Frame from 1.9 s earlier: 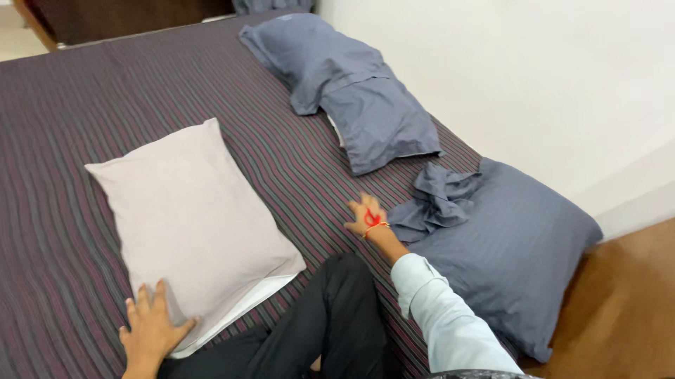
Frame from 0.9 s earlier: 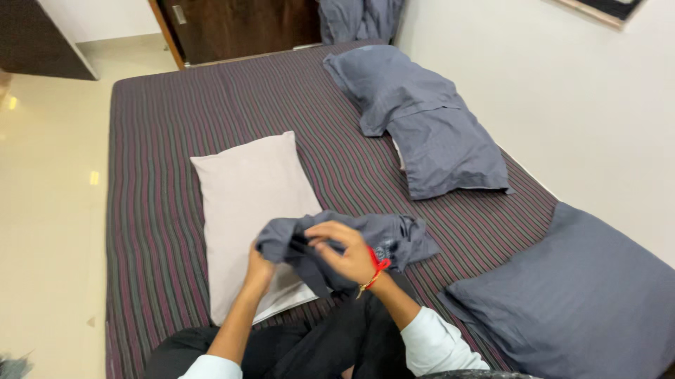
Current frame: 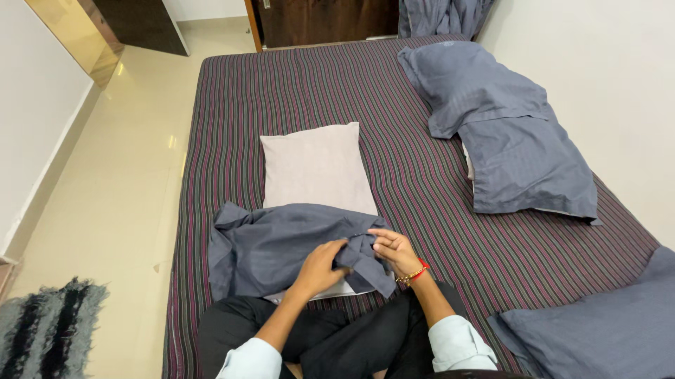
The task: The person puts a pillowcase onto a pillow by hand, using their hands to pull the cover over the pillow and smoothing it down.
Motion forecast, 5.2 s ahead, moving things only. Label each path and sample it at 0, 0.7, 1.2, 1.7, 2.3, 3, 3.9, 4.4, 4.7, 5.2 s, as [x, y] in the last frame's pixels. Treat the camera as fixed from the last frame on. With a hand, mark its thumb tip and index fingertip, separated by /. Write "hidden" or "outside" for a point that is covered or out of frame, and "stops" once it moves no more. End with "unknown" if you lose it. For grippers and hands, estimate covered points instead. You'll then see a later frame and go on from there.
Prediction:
pale pink pillow: [316, 192] [316, 192] [316, 192] [316, 192] [316, 192] [316, 192] [316, 192] [316, 192] [312, 260] [310, 257]
grey pillowcase with logo: [295, 247] [296, 248] [303, 247] [269, 252] [230, 259] [305, 162] [314, 233] [327, 159] [326, 174] [320, 170]
left hand: [347, 270]/[341, 238] [358, 264]/[350, 253] [280, 229]/[290, 233] [184, 252]/[183, 245] [155, 253]/[155, 264] [262, 200]/[251, 196] [240, 248]/[253, 255] [262, 184]/[257, 173] [281, 192]/[277, 193] [282, 186]/[272, 184]
right hand: [375, 247]/[369, 233] [374, 241]/[376, 237] [373, 226]/[374, 221] [349, 232]/[337, 212] [274, 244]/[272, 251] [372, 190]/[372, 181] [395, 262]/[397, 274] [408, 184]/[412, 169] [310, 231]/[314, 221] [281, 240]/[301, 222]

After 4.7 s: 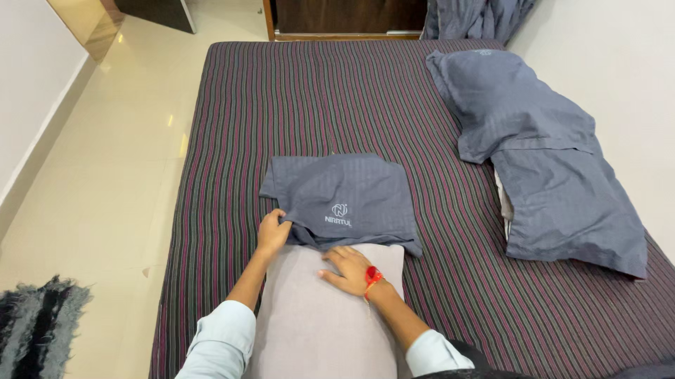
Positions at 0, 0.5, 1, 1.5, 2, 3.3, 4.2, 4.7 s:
pale pink pillow: [327, 321] [324, 320] [325, 320] [328, 321] [347, 321] [323, 304] stops
grey pillowcase with logo: [343, 200] [337, 198] [330, 203] [326, 207] [339, 206] [335, 205] [326, 216] [326, 217]
left hand: [291, 217]/[285, 217] [293, 213]/[282, 210] [287, 254]/[276, 252] [297, 263]/[277, 269] [351, 266]/[338, 231] [332, 238]/[334, 236] [261, 244]/[257, 235] [260, 241]/[258, 234]
right hand: [323, 274]/[327, 260] [290, 288]/[313, 262] [299, 269]/[314, 250] [370, 231]/[369, 221] [401, 245]/[398, 241] [391, 247]/[396, 240] [390, 272]/[390, 257] [395, 274]/[392, 261]

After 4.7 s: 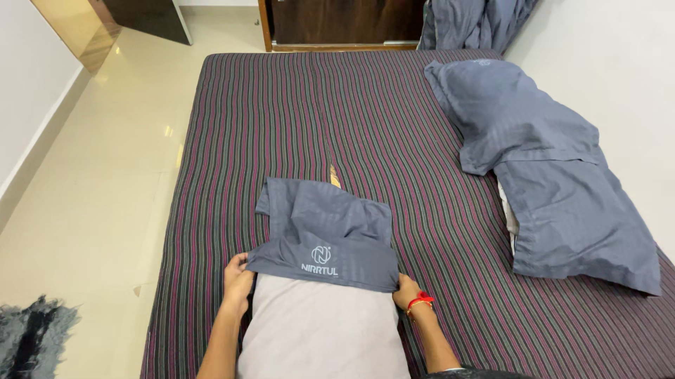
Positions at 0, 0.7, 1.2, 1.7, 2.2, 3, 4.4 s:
pale pink pillow: [323, 326] [331, 353] [333, 345] [330, 364] [335, 371] [335, 354] [341, 341]
grey pillowcase with logo: [327, 234] [327, 250] [330, 238] [334, 247] [334, 247] [334, 226] [335, 236]
left hand: [258, 260]/[256, 253] [257, 283]/[260, 270] [272, 291]/[269, 276] [284, 324]/[271, 304] [286, 341]/[279, 329] [274, 289]/[264, 274] [290, 295]/[293, 274]
right hand: [399, 292]/[396, 277] [405, 277]/[405, 259] [388, 303]/[391, 283] [377, 323]/[373, 304] [393, 328]/[411, 316] [372, 321]/[360, 299] [366, 272]/[363, 262]

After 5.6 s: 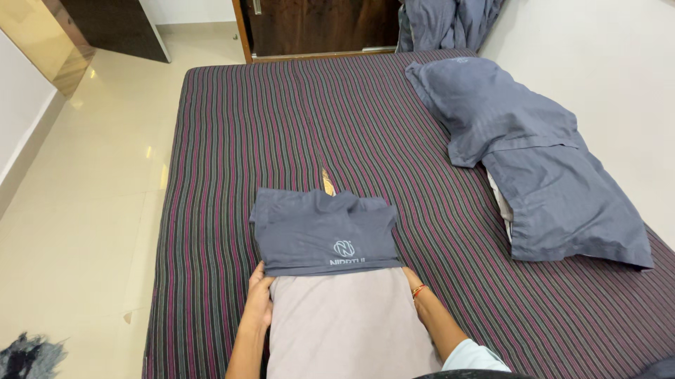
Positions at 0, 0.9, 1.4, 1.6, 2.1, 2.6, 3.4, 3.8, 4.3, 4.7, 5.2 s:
pale pink pillow: [343, 321] [338, 318] [338, 327] [344, 344] outside outside outside outside outside outside outside
grey pillowcase with logo: [325, 232] [322, 240] [326, 244] [324, 242] [332, 260] [323, 288] [334, 288] [338, 280] [336, 287] [328, 291] [328, 283]
left hand: [277, 273]/[276, 256] [268, 288]/[263, 295] [269, 291]/[267, 293] [272, 314]/[263, 321] [275, 337]/[277, 311] outside/[290, 371] [301, 378]/[310, 372] [299, 333]/[296, 320] [294, 352]/[293, 348] [293, 349]/[292, 344] [278, 347]/[280, 344]
right hand: [394, 273]/[387, 268] [388, 258]/[387, 258] [413, 294]/[403, 286] [406, 302]/[407, 298] [406, 310]/[400, 296] [398, 305]/[396, 308] [385, 321]/[386, 315] [388, 322]/[389, 322] [388, 311]/[388, 308] [388, 312]/[389, 310] [402, 296]/[408, 299]

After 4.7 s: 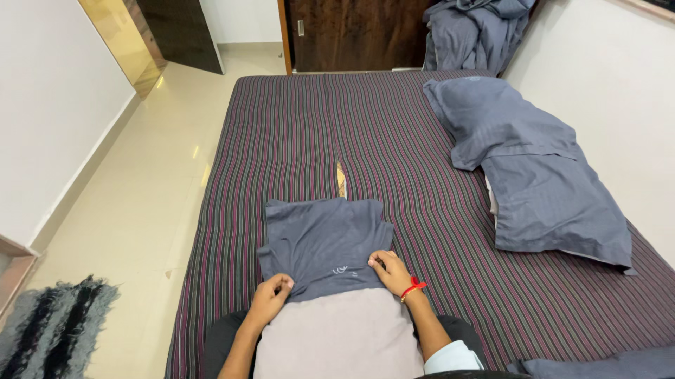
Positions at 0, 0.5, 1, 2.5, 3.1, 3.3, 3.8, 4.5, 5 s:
left hand: [291, 282]/[291, 280] [279, 285]/[282, 285] [278, 275]/[275, 270] [286, 268]/[286, 264] [281, 260]/[276, 257] [280, 267]/[279, 271] [275, 281]/[276, 287] [286, 289]/[286, 279] [290, 296]/[286, 291]
right hand: [370, 262]/[372, 263] [387, 259]/[393, 265] [391, 279]/[394, 278] [366, 266]/[371, 262] [394, 258]/[399, 258] [395, 264]/[399, 271] [396, 282]/[395, 287] [373, 282]/[372, 275] [361, 306]/[366, 292]

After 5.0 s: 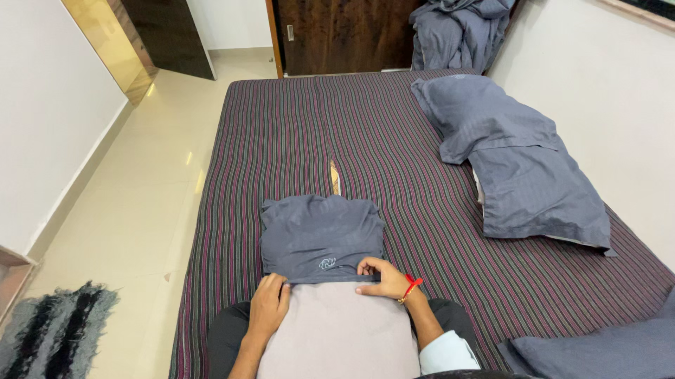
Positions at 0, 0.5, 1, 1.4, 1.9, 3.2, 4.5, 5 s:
pale pink pillow: [335, 321] [333, 331] [339, 315] [336, 314] [337, 310] [336, 338] [332, 329] [338, 327]
left hand: [289, 288]/[286, 283] [292, 299]/[289, 292] [274, 286]/[274, 272] [292, 297]/[294, 275] [278, 274]/[273, 262] [308, 275]/[307, 266] [292, 276]/[293, 274] [289, 274]/[285, 272]
right hand: [357, 294]/[362, 281] [360, 298]/[358, 294] [394, 277]/[393, 269] [382, 286]/[385, 279] [394, 269]/[391, 260] [355, 281]/[357, 282] [361, 273]/[364, 270] [380, 261]/[390, 263]

